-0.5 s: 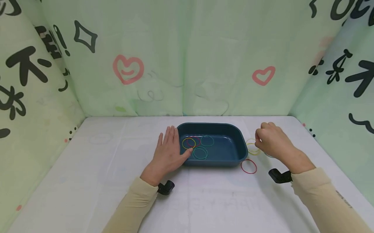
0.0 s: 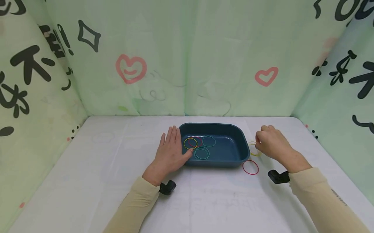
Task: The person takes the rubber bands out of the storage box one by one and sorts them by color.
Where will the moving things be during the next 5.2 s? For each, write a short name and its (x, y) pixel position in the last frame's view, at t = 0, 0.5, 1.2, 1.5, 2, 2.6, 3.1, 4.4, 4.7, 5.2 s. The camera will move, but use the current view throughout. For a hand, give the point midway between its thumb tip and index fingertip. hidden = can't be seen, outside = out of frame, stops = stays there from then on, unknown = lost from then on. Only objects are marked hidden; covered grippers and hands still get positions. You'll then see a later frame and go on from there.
right hand: (262, 142) (261, 139) (244, 137) (232, 139) (223, 141) (220, 143) (218, 145) (219, 142) (220, 141) (223, 140)

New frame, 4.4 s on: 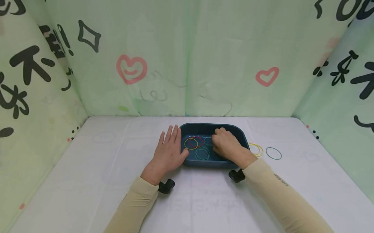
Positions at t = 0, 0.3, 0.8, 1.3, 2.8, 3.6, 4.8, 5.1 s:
green rubber band: (210, 141) (211, 140) (215, 139) (219, 136) (239, 132) (259, 135) (274, 153) (274, 153)
right hand: (220, 142) (221, 142) (224, 141) (228, 139) (251, 131) (269, 135) (283, 148) (281, 145)

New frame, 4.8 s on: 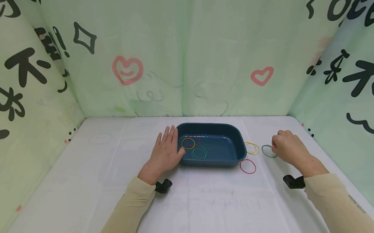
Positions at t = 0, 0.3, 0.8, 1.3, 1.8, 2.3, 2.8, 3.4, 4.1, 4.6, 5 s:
right hand: (278, 146) (276, 143) (262, 137) (251, 136) (236, 137) (223, 139) (218, 141) (213, 144) (210, 143) stops

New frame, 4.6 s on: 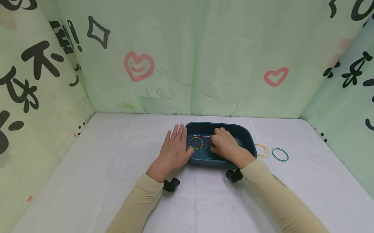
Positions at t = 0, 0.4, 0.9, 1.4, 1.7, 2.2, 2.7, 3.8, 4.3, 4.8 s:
green rubber band: (207, 153) (208, 153) (208, 152) (213, 151) (219, 149) (225, 146) (231, 143) hidden (262, 142) (274, 147)
right hand: (218, 145) (218, 146) (220, 146) (223, 142) (226, 140) (233, 137) (240, 135) unknown

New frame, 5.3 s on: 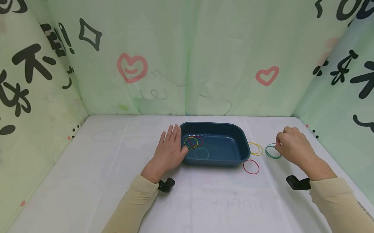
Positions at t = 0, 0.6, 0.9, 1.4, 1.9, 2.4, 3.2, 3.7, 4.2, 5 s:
right hand: (283, 144) (285, 143) (282, 141) (269, 136) (254, 134) (235, 136) (218, 140) (211, 141) (207, 142) (207, 144)

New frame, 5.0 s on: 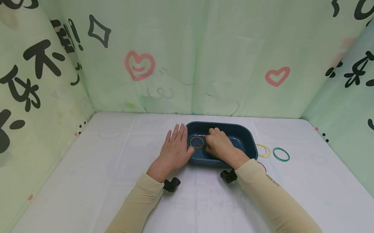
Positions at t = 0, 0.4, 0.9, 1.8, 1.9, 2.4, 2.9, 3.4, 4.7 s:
green rubber band: (207, 154) (208, 154) (210, 152) (216, 147) (218, 147) (224, 145) (233, 142) (241, 140) (271, 145)
right hand: (213, 144) (214, 143) (217, 141) (224, 138) (225, 137) (232, 137) (243, 135) (253, 133) (281, 138)

